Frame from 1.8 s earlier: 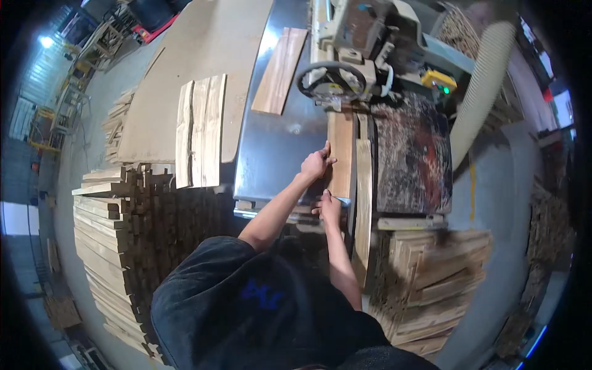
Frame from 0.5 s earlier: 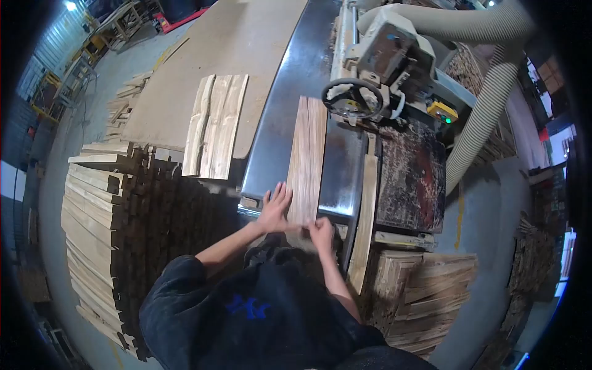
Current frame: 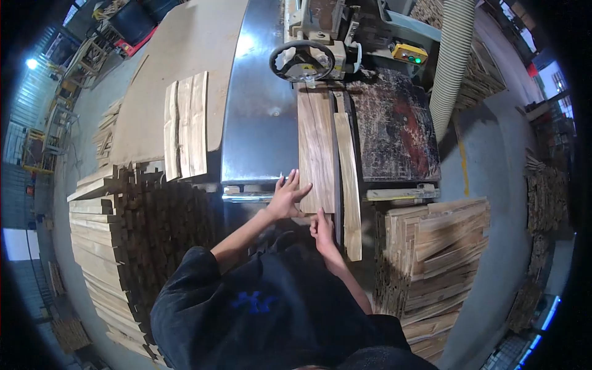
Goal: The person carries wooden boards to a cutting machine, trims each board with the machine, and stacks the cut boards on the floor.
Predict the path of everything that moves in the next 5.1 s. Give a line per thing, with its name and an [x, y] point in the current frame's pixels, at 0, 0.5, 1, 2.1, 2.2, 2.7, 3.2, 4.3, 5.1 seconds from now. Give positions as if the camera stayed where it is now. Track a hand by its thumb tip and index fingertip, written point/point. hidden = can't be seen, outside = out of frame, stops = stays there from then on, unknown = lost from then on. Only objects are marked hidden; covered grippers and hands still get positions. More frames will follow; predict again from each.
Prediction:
orange-brown board: hidden [244, 2] [240, 47] [292, 152] [299, 153] [314, 137] [294, 108] hidden hidden
pinkish streaked board: [316, 150] [305, 114] [302, 98] hidden hidden hidden hidden hidden hidden
narrow pale wavy-edged board: [172, 130] [172, 130] [172, 130] [172, 130] [172, 130] [172, 130] [172, 130] [212, 150] [320, 139]
left hand: [304, 216]/[311, 184] [303, 157]/[306, 127] [261, 79]/[247, 69] [314, 222]/[305, 179] [319, 217]/[309, 178] [317, 189]/[315, 155] [311, 147]/[314, 128] [217, 174]/[201, 157] [321, 153]/[306, 132]
right hand: [321, 208]/[313, 217] [319, 147]/[309, 159] [320, 115]/[313, 127] [339, 344]/[326, 348] [345, 350]/[331, 354] [283, 282]/[293, 279] [298, 152]/[319, 144] [281, 167]/[283, 168] [320, 181]/[309, 190]

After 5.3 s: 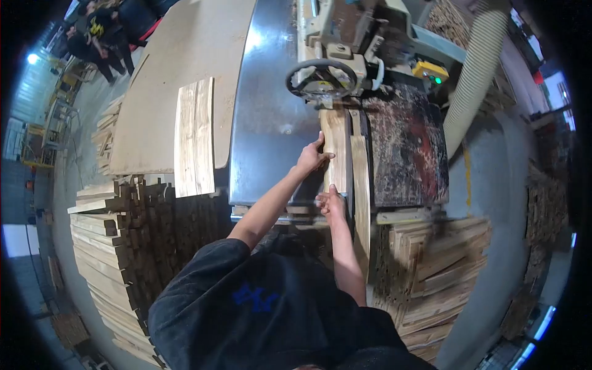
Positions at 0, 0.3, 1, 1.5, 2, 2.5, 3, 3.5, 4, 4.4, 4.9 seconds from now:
pinkish streaked board: hidden hidden hidden [219, 85] [219, 85] [219, 85] [219, 85] [219, 85] [214, 95] [233, 143] [323, 194]
narrow pale wavy-edged board: [335, 151] [333, 137] [329, 115] hidden hidden hidden hidden hidden hidden hidden hidden
wide pale knotty board: [194, 137] [194, 137] [206, 142] [288, 178] [312, 186] [304, 201] [318, 171] [312, 127] [309, 114] [303, 102] hidden
left hand: [335, 159]/[321, 136] [319, 144]/[315, 124] [204, 186]/[191, 172] [281, 251]/[262, 214] [313, 278]/[310, 247] [296, 270]/[290, 234] [293, 242]/[298, 202] [294, 177]/[296, 134] [211, 118]/[218, 113] [235, 175]/[242, 166] [317, 228]/[317, 209]
right hand: [333, 185]/[320, 194] [337, 159]/[326, 170] [313, 142]/[309, 147] [315, 241]/[319, 228] [325, 252]/[334, 235] [323, 265]/[324, 255] [334, 233]/[327, 235] [338, 169]/[325, 178] [336, 131]/[324, 142] [316, 167]/[312, 167] [312, 249]/[312, 244]

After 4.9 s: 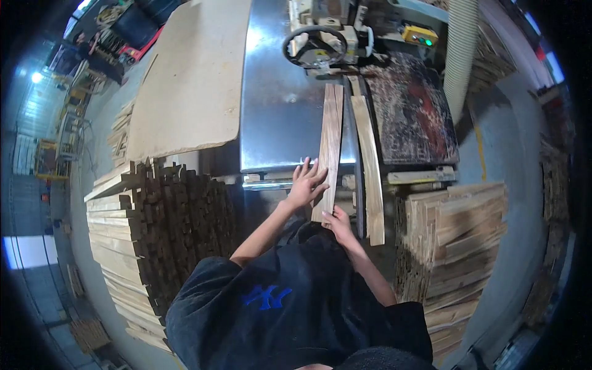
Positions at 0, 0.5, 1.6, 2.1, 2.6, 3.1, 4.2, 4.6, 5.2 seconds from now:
pinkish streaked board: [329, 151] [342, 124] [334, 87] hidden hidden hidden hidden hidden hidden
bundle of mixed narrow boards: hidden hidden hidden [439, 316] [439, 316] [440, 314] [424, 324] [453, 312] [461, 260]
left hand: [327, 186]/[325, 167] [342, 139]/[339, 122] [310, 120]/[309, 110] [291, 126]/[288, 119] [417, 273]/[420, 269] [390, 302]/[391, 293] [409, 329]/[398, 324] [442, 320]/[432, 309] [461, 254]/[469, 236]
right hand: [325, 210]/[324, 206] [343, 164]/[330, 174] [338, 95]/[336, 102] [330, 269]/[329, 271] [358, 329]/[354, 325] [408, 325]/[405, 330] [398, 336]/[387, 336] [424, 326]/[418, 321] [451, 284]/[443, 298]

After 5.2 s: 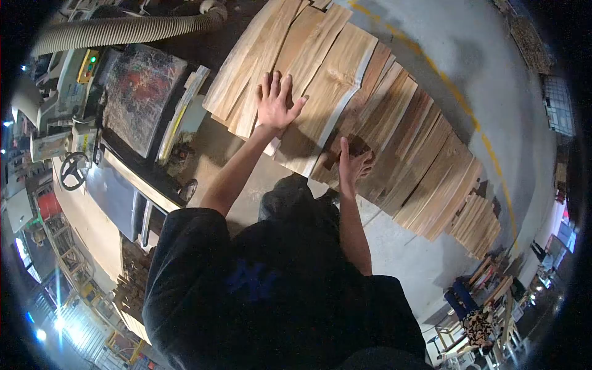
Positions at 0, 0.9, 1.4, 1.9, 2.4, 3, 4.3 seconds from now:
bundle of mixed narrow boards: [328, 100] [323, 116] [322, 115] [324, 123] [318, 151] [317, 147] [176, 275]
left hand: [306, 101]/[289, 76] [327, 153]/[309, 121] [256, 123]/[263, 133] [263, 142]/[278, 146] [263, 178]/[271, 173] [274, 154]/[285, 148] [214, 331]/[201, 314]
right hand: [342, 139]/[372, 151] [347, 176]/[357, 176] [338, 160]/[347, 162] [349, 166]/[351, 163] [344, 194]/[348, 188] [357, 193]/[353, 187] [217, 265]/[214, 240]

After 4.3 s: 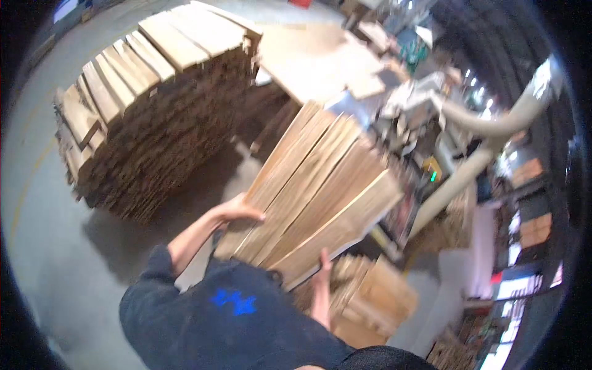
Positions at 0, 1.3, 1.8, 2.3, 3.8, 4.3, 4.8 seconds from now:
bundle of mixed narrow boards: [310, 194] [306, 69] [309, 72] stops
bundle of tan boards: hidden hidden hidden [389, 287] [382, 292] [372, 290] [370, 284]
left hand: [266, 220]/[270, 201] [295, 74]/[293, 65] [296, 78]/[294, 69] [319, 234]/[323, 236] [362, 276]/[362, 258] [349, 265]/[345, 260] [361, 267]/[356, 258]
right hand: [323, 251]/[324, 245] [295, 63]/[299, 62] [285, 184]/[288, 191] [266, 261]/[264, 267] [343, 291]/[341, 315] [332, 283]/[324, 308] [317, 292]/[311, 292]

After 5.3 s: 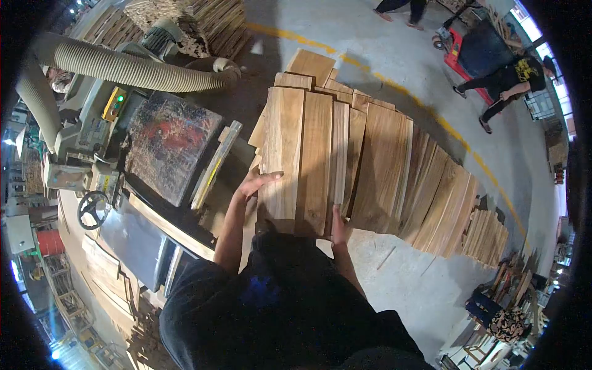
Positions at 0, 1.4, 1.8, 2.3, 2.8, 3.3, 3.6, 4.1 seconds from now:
bundle of tan boards: [302, 162] [317, 162] [319, 153] [320, 152] [320, 158] [306, 114] [307, 116] [302, 119]
wide golden-tan board: [307, 67] [307, 67] [286, 98] [286, 99] [269, 100] [328, 170] [329, 171] [319, 173]
left hand: [280, 174]/[274, 165] [301, 179]/[272, 156] [277, 124]/[268, 115] [271, 133]/[267, 128] [239, 139]/[233, 138] [302, 201]/[295, 189] [294, 193]/[296, 189] [284, 198]/[288, 192]
right hand: [334, 206]/[341, 212] [330, 181]/[358, 171] [330, 181]/[348, 176] [329, 185]/[343, 176] [331, 182]/[352, 178] [334, 204]/[345, 197] [330, 205]/[352, 200] [317, 214]/[334, 207]

